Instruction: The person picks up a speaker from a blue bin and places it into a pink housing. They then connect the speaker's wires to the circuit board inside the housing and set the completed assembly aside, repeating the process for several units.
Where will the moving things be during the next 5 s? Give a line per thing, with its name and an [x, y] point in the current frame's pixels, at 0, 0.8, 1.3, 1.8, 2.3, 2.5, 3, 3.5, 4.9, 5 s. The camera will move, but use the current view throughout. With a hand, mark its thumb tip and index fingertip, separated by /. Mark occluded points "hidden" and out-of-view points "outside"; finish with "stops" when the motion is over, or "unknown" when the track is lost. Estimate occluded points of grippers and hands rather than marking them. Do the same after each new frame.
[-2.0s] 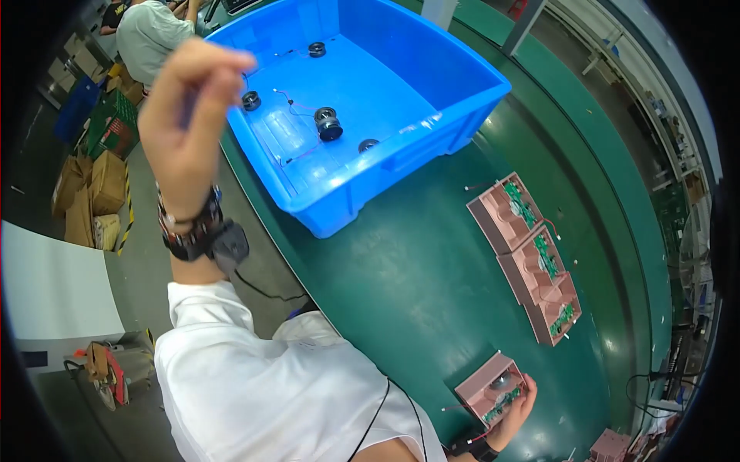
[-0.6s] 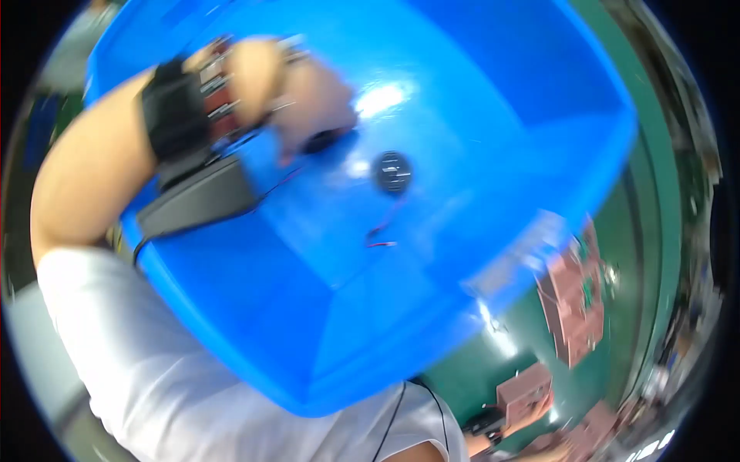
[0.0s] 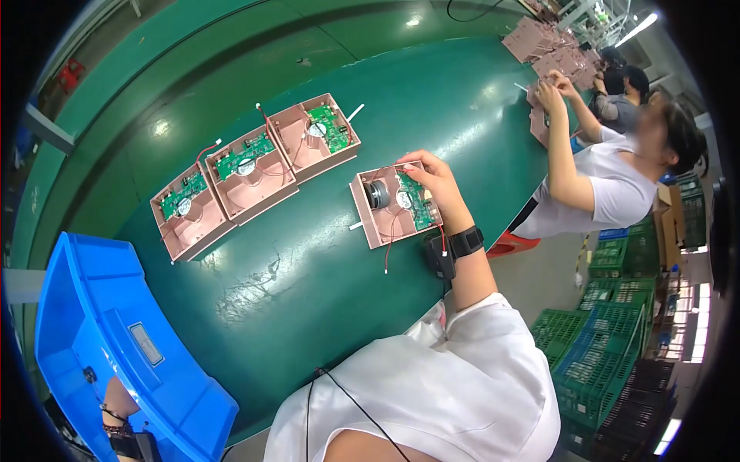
pink housing with circuit board: [397, 203] [421, 98] [437, 95] [446, 93] stops
pink housing with circuit board: [314, 136] [314, 136] [314, 136] [314, 136] [314, 136] [314, 137] [363, 207] [380, 222] [374, 235] [373, 235]
round black speaker with wires: [132, 387] [97, 412] [103, 393] outside [328, 205] [284, 197] [286, 206] [386, 271] [359, 229] [357, 226]
left hand: [147, 389]/[145, 376] [102, 422]/[88, 408] [108, 397]/[96, 391] outside [351, 229]/[317, 194] [328, 204]/[292, 175] [309, 211]/[289, 180] [401, 292]/[389, 248] [379, 286]/[369, 275] [378, 286]/[369, 277]
right hand: [403, 169]/[397, 161] [444, 79]/[439, 75] [456, 89]/[454, 89] [470, 87]/[459, 88] [341, 219]/[326, 185] [330, 179]/[320, 155] [394, 246]/[385, 234] [401, 283]/[398, 260] [372, 242]/[362, 212] [369, 242]/[358, 213]

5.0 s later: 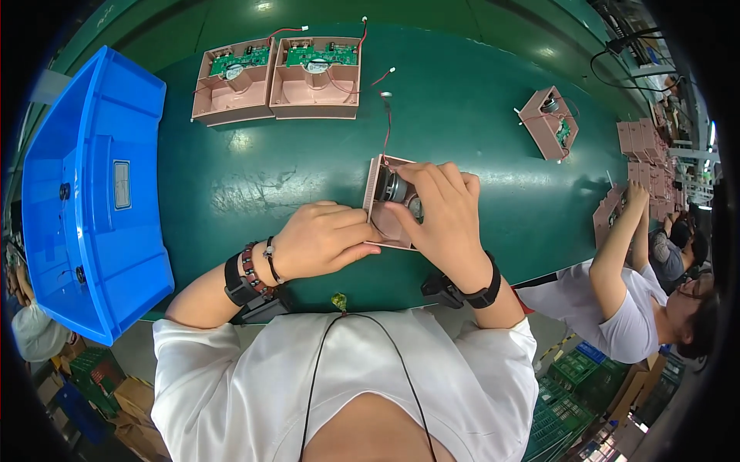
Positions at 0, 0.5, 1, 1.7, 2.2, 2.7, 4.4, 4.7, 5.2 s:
left hand: [374, 254]/[371, 240] [369, 251]/[365, 241] [378, 251]/[386, 190] [372, 223]/[377, 186] [408, 176]/[413, 159] [422, 175]/[417, 170] [383, 250]/[380, 247] [385, 254]/[377, 248] [365, 249]/[391, 248]
right hand: [392, 207]/[400, 173] [391, 206]/[397, 169] [389, 209]/[397, 173] [412, 191]/[417, 163] [426, 181]/[430, 158] [450, 182]/[448, 168] [428, 182]/[434, 176] [426, 186]/[432, 181] [426, 182]/[434, 174]

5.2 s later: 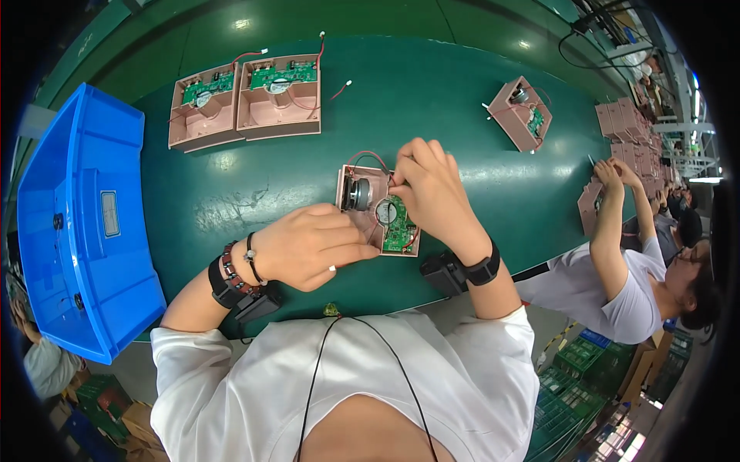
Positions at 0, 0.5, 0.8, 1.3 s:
left hand: [340, 260]/[364, 256] [366, 174]/[371, 161] [371, 185]/[372, 177] [371, 188]/[369, 178]
right hand: [396, 188]/[402, 180] [379, 185]/[388, 169] [390, 185]/[397, 178] [390, 187]/[397, 180]

